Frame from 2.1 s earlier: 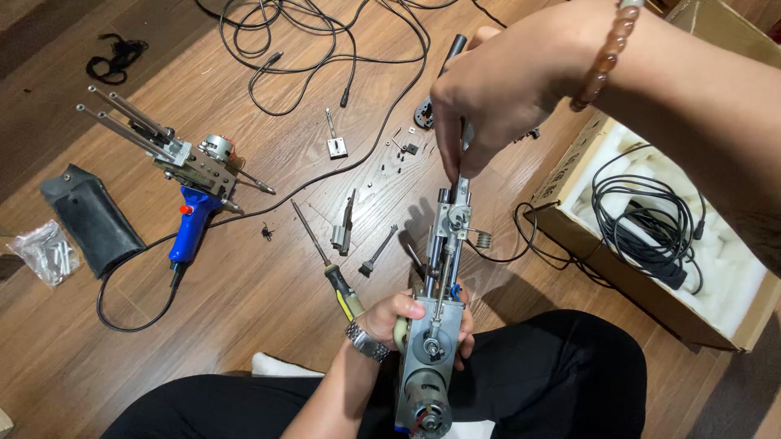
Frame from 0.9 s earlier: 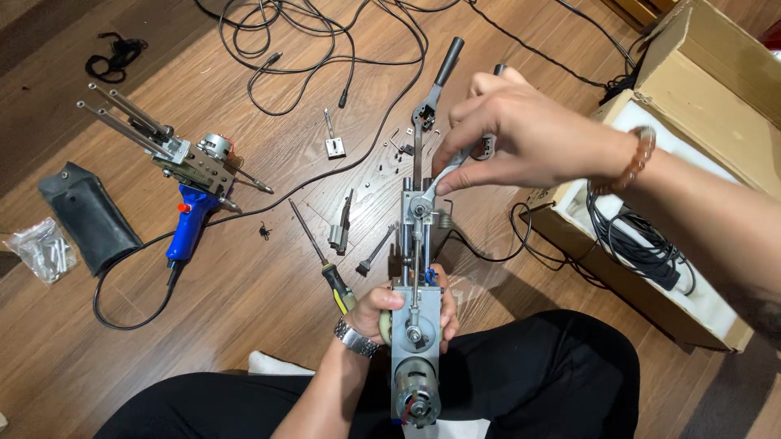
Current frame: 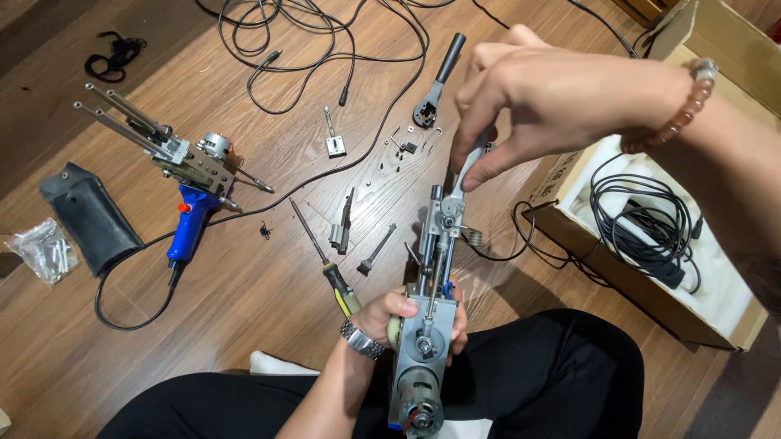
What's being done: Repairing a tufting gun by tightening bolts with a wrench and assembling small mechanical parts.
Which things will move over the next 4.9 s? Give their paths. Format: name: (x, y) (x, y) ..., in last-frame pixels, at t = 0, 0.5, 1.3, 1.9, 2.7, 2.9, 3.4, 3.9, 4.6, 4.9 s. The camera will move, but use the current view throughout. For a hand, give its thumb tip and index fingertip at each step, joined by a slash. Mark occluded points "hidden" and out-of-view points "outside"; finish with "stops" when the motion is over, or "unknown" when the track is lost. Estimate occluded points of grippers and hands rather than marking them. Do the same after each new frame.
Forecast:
silver tufting gun with blue grip: (430, 307) (433, 312) (425, 309) (423, 305) (429, 309) (428, 311) (421, 298) (419, 285) (398, 271) (414, 277)
small silver open-end wrench: (465, 174) (457, 177) (463, 179) (462, 174) (472, 183) (472, 179) (482, 184) (476, 194) stops
left hand: (414, 311)/(459, 299) (418, 318)/(464, 309) (414, 314)/(457, 306) (409, 309)/(453, 304) (415, 312)/(458, 302) (415, 316)/(459, 304) (409, 301)/(451, 282) (408, 290)/(446, 271) (362, 253)/(400, 244) (395, 269)/(436, 249)
right hand: (475, 197)/(460, 186) (472, 222)/(460, 207) (467, 219)/(464, 184) (463, 211)/(460, 177) (484, 212)/(475, 183) (485, 211)/(474, 182) (479, 197)/(484, 187) (477, 209)/(486, 199) (434, 366)/(437, 301) (436, 336)/(435, 337)

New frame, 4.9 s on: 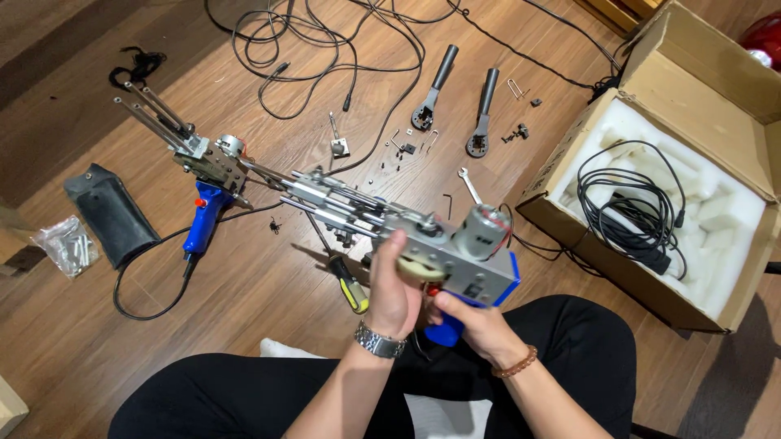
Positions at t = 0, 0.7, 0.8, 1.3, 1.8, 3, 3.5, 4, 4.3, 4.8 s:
silver tufting gun with blue grip: (415, 244) (452, 224) (453, 223) (450, 227) (440, 238) (501, 247) (475, 246) (469, 243) (469, 241) (467, 250)
left hand: (398, 231)/(434, 218) (395, 223)/(386, 211) (378, 217)/(376, 209) (378, 221)/(372, 206) (380, 209)/(372, 201) (554, 273)/(571, 234) (511, 258)/(530, 223) (493, 252)/(515, 216) (504, 254)/(521, 215) (419, 200)/(416, 170)
right hand: (436, 298)/(435, 302) (484, 275)/(462, 272) (481, 275)/(461, 272) (481, 280)/(467, 285) (475, 288)/(464, 307) (500, 191)/(492, 184) (489, 199)/(485, 187) (482, 207)/(482, 192) (501, 176)/(496, 157) (544, 100)/(543, 87)

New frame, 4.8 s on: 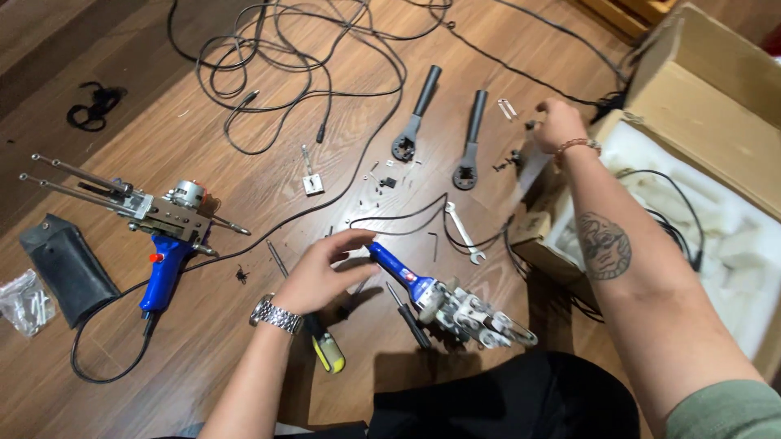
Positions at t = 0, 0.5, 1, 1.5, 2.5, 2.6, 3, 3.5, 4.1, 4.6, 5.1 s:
black handle with round slotted head: (471, 141) (471, 141) (481, 131) (517, 168) (561, 271) (545, 267) (436, 279) (431, 352) (410, 307) (426, 272) (449, 265)
left hand: (379, 271)/(378, 231) (367, 241)/(367, 229) (377, 279)/(380, 257) (480, 328)/(455, 267) (529, 372)/(520, 328) (533, 377)/(522, 331) (513, 367)/(497, 343) (494, 384)/(493, 351) (448, 322)/(457, 312) (465, 306)/(450, 275) (485, 300)/(490, 302)
right hand: (538, 123)/(538, 108) (498, 115)/(504, 102) (472, 145)/(478, 147) (508, 182)/(514, 166) (572, 274)/(548, 252) (558, 280)/(531, 245) (618, 342)/(556, 273) (616, 427)/(576, 390) (493, 412)/(529, 336) (506, 378)/(540, 317) (508, 384)/(533, 317)

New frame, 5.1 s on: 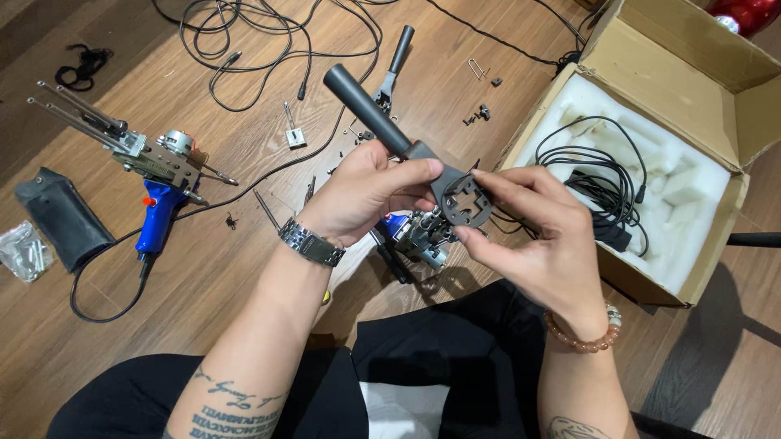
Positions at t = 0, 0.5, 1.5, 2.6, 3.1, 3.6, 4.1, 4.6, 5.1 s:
black handle with round slotted head: (411, 149) (405, 170) (398, 186) (401, 184) (401, 184) (411, 180) stops
left hand: (439, 169)/(445, 176) (431, 187)/(430, 188) (421, 205)/(417, 196) (422, 205)/(411, 193) (424, 211)/(412, 192) (429, 205)/(419, 186) (429, 205)/(417, 185) stops
right hand: (457, 230)/(474, 174) (449, 240)/(461, 193) (444, 245)/(457, 200) (454, 242)/(467, 201) (457, 243)/(472, 205) stops

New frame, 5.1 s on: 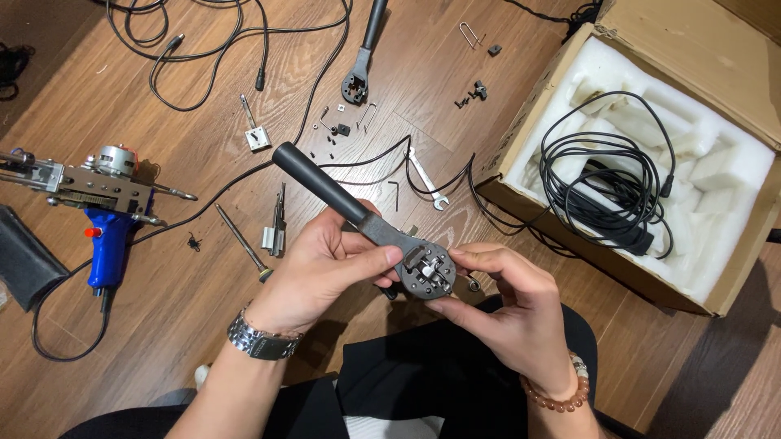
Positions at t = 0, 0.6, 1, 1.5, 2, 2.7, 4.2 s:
left hand: (393, 253)/(375, 225) (397, 251)/(379, 222) (395, 256)/(380, 235) (396, 252)/(378, 232) (395, 249)/(387, 237) (398, 245)/(378, 237) (400, 244)/(387, 224)
right hand: (433, 308)/(452, 260) (437, 303)/(458, 260) (436, 303)/(453, 258) (429, 303)/(451, 257) (425, 305)/(449, 272) (419, 311)/(449, 277) (474, 280)/(481, 221)

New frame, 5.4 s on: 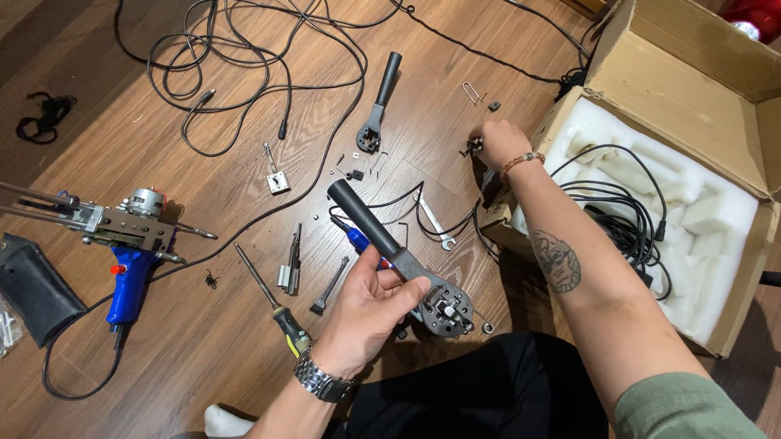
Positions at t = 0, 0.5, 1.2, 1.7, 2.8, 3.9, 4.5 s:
black handle with round slotted head: (400, 259) (401, 260) (398, 259) (399, 258) (398, 259) (392, 286) (397, 265)
small black screw: (470, 146) (469, 149) (459, 146) (461, 156) (436, 211) outside (509, 325)
left hand: (424, 284)/(406, 251) (425, 285)/(406, 262) (422, 283)/(407, 260) (423, 285)/(408, 259) (427, 285)/(410, 255) (427, 315)/(409, 285) (426, 288)/(410, 264)
right hand: (488, 149)/(471, 142) (474, 157)/(473, 151) (466, 141)/(463, 145) (461, 150)/(461, 157) (453, 194)/(445, 191) (485, 373)/(467, 353) (499, 242)/(494, 227)

